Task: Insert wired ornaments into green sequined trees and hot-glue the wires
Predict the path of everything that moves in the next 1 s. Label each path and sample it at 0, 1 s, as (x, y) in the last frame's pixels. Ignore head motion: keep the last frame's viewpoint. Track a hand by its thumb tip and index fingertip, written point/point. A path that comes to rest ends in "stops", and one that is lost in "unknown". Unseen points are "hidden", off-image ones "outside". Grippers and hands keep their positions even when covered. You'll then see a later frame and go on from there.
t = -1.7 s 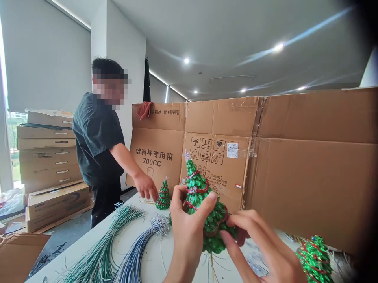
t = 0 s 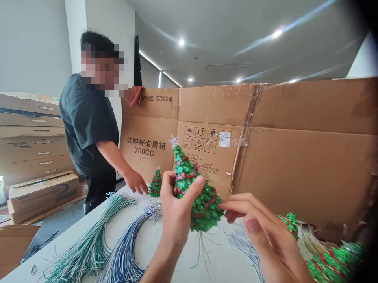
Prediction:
green sequined tree with red garland and dangling wires: (194, 191) (202, 202)
left hand: (201, 175)/(186, 178) (212, 188)/(197, 182)
right hand: (242, 213)/(224, 212) (200, 236)/(216, 184)

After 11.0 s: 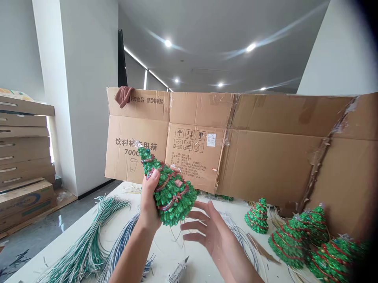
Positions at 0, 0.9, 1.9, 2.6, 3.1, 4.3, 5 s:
green sequined tree with red garland and dangling wires: (168, 189) (178, 188) (176, 188) (170, 188) (173, 188) (171, 192) (175, 191)
left hand: (159, 168)/(170, 170) (172, 171)/(178, 173) (169, 169)/(175, 173) (163, 169)/(173, 172) (165, 169)/(177, 173) (161, 167)/(174, 171) (161, 167)/(177, 172)
right hand: (212, 196)/(190, 199) (234, 187)/(231, 181) (268, 192)/(246, 199) (223, 205)/(222, 203) (283, 189)/(257, 191) (196, 211)/(194, 215) (198, 205)/(195, 212)

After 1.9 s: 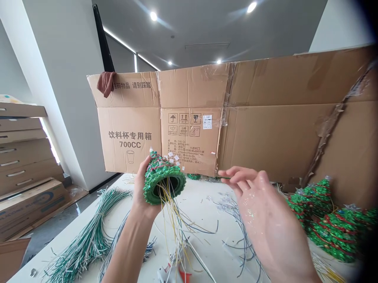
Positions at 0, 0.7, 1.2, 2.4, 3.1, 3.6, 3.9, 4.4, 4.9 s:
green sequined tree with red garland and dangling wires: (162, 176) (157, 176) (158, 176) (153, 181) (158, 179) (164, 177) (162, 177) (161, 176) (157, 177)
left hand: (153, 156)/(160, 160) (147, 157)/(158, 159) (149, 157)/(161, 159) (138, 155)/(155, 158) (140, 155)/(159, 158) (150, 157)/(161, 160) (148, 157)/(158, 159) (145, 156)/(156, 159) (141, 155)/(156, 158)
right hand: (262, 169)/(234, 181) (212, 189)/(212, 187) (281, 165)/(247, 170) (181, 198)/(179, 203) (184, 191)/(182, 198) (188, 192)/(182, 197) (187, 192)/(186, 199) (204, 184)/(202, 193) (201, 182)/(202, 193)

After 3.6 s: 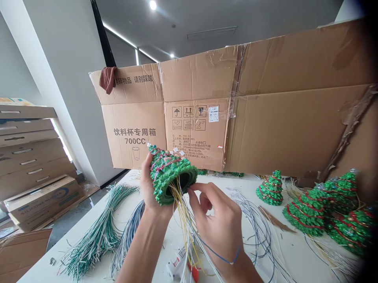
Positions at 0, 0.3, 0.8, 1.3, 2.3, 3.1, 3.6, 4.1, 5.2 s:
green sequined tree with red garland and dangling wires: (169, 173) (167, 173) (166, 172) (162, 173) (148, 177) (177, 179) (202, 160) (209, 160) (210, 156)
left hand: (154, 152)/(166, 156) (151, 152)/(162, 155) (149, 151)/(160, 154) (145, 151)/(160, 153) (134, 153)/(151, 154) (159, 152)/(178, 155) (184, 162)/(182, 154) (202, 176)/(209, 174) (177, 158)/(181, 163)
right hand: (195, 189)/(189, 194) (195, 189)/(194, 196) (214, 180)/(212, 190) (210, 177)/(211, 190) (209, 187)/(221, 200) (210, 175)/(183, 180) (223, 163)/(203, 178) (232, 160)/(209, 167) (232, 163)/(218, 168)

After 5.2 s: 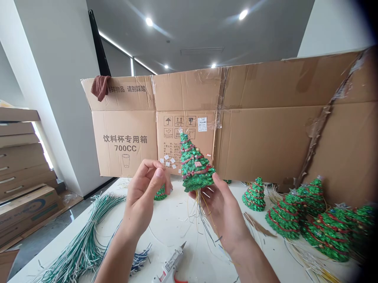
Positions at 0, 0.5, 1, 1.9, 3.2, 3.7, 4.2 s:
green sequined tree with red garland and dangling wires: (194, 165) (194, 164) (198, 161) (199, 163) (152, 172) (152, 176) (145, 177)
left hand: (161, 168)/(165, 173) (184, 179)/(186, 181) (187, 178)/(182, 180) (180, 173)/(179, 180) (141, 157)/(147, 159) (141, 157)/(145, 168) (136, 159)/(139, 166)
right hand: (213, 172)/(201, 177) (203, 177)/(199, 179) (192, 185)/(213, 172) (188, 190)/(222, 173) (237, 172)/(237, 187) (262, 269)/(267, 279) outside

